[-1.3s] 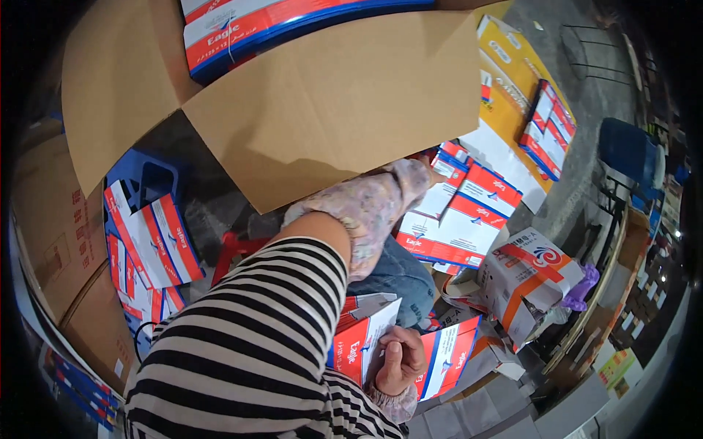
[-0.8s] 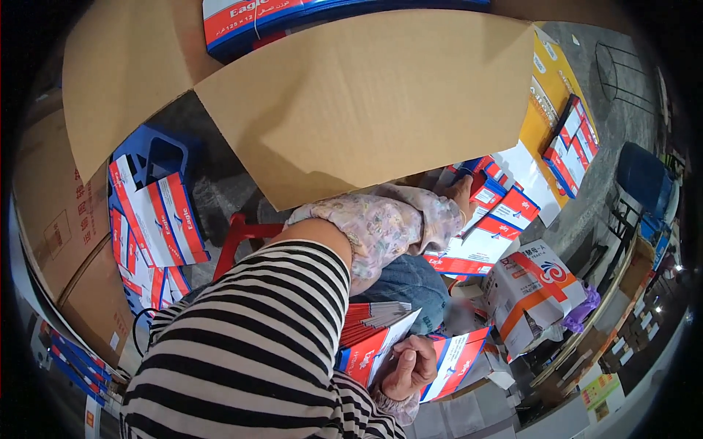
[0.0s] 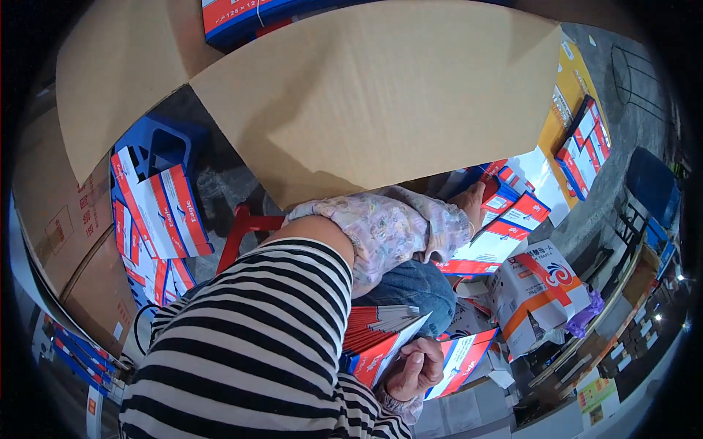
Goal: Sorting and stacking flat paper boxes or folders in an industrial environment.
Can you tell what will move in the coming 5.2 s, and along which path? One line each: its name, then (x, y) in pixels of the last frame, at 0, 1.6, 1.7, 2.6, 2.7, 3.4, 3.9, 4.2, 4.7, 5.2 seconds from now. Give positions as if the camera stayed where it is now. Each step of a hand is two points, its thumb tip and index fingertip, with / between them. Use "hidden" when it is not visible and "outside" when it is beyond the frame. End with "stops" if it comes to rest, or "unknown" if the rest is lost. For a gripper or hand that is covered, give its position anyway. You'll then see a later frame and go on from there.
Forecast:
stack of flat red, white and blue Eagle boxes: (406, 354) (402, 357) (401, 357) (397, 383) (399, 384) (411, 365) (409, 374) (406, 372) (411, 394) (413, 373)
left hand: (483, 212)/(480, 183) (465, 175)/(455, 140) (470, 177)/(460, 141) (343, 346)/(416, 281) (341, 352)/(409, 284) (366, 334)/(395, 315) (380, 345)/(403, 344) (383, 349)/(402, 354) (431, 398)/(442, 403) (366, 333)/(400, 320)
right hand: (418, 354)/(417, 343) (412, 352)/(414, 338) (414, 351)/(416, 338) (392, 380)/(432, 373) (349, 391)/(402, 384) (326, 374)/(376, 365) (329, 381)/(383, 370) unknown

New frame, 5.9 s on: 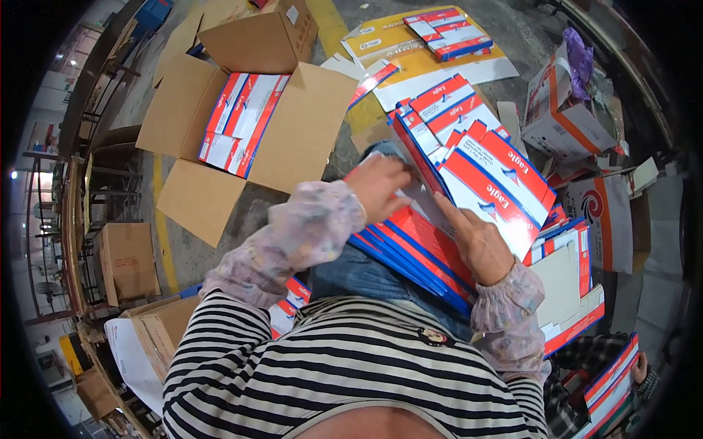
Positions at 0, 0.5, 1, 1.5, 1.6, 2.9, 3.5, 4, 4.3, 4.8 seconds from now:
stack of flat red, white and blue Eagle boxes: (478, 198) (479, 194) (481, 197) (483, 199) (482, 196) (483, 199) (479, 202) (490, 200) (485, 199) (491, 203)
left hand: (404, 200)/(409, 183) (420, 216)/(423, 191) (414, 208)/(423, 186) (409, 192)/(421, 183) (408, 190)/(423, 184) (407, 193)/(419, 183) (407, 170)/(422, 150) (411, 193)/(414, 176) (406, 201)/(416, 194) (411, 188)/(434, 164)
right hand: (457, 229)/(443, 194) (453, 239)/(440, 203) (452, 240)/(442, 218) (466, 237)/(455, 209) (462, 238)/(452, 210) (460, 249)/(451, 221) (443, 262)/(440, 218) (473, 240)/(462, 216) (448, 256)/(450, 225) (429, 275)/(442, 230)

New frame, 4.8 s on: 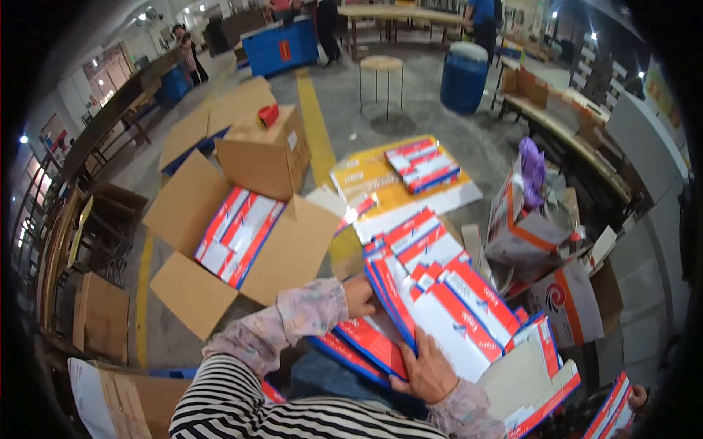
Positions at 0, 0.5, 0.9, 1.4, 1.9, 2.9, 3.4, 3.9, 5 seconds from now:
stack of flat red, white and blue Eagle boxes: (445, 316) (446, 306) (445, 305) (441, 310) (443, 310) (449, 309) (448, 311) (448, 304) (468, 290)
left hand: (377, 309)/(397, 290) (359, 288)/(359, 281) (384, 322)/(393, 292) (392, 322)/(401, 284) (397, 294)/(405, 267) (384, 306)/(391, 299) (383, 340)/(389, 318) (394, 334)/(390, 321) (395, 328)/(388, 319)
right hand: (393, 378)/(403, 341) (422, 358)/(412, 329) (422, 352)/(409, 333) (422, 352)/(412, 336) (396, 369)/(407, 344) (426, 341)/(412, 326) (419, 349)/(406, 333) (417, 344)/(403, 326) (463, 337)/(455, 320)

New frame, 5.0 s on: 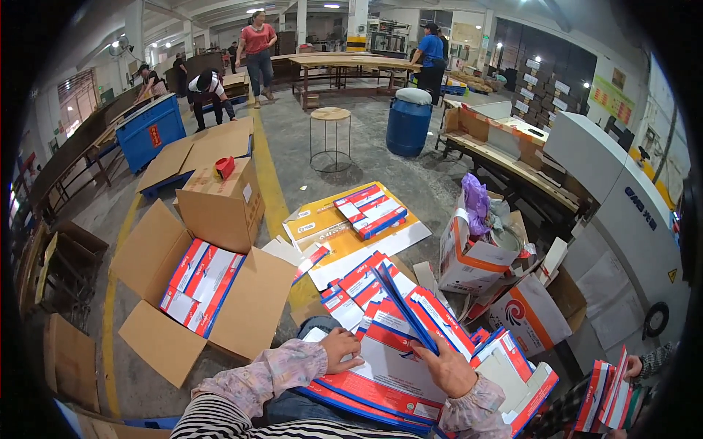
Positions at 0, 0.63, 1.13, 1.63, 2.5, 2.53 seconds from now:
stack of flat red, white and blue Eagle boxes: (423, 318) (431, 295) (409, 325) (410, 343) stops
flat red, white and blue Eagle box: (384, 362) (385, 360) (341, 345) (310, 336) (301, 338) (301, 338)
left hand: (361, 362)/(354, 355) (348, 359)/(336, 353) (301, 348)/(285, 341) (282, 349)/(267, 348) (276, 346)/(268, 334) (275, 345)/(267, 334)
right hand: (426, 360)/(416, 345) (453, 347)/(438, 333) (416, 367)/(400, 355) (382, 389)/(371, 374) stops

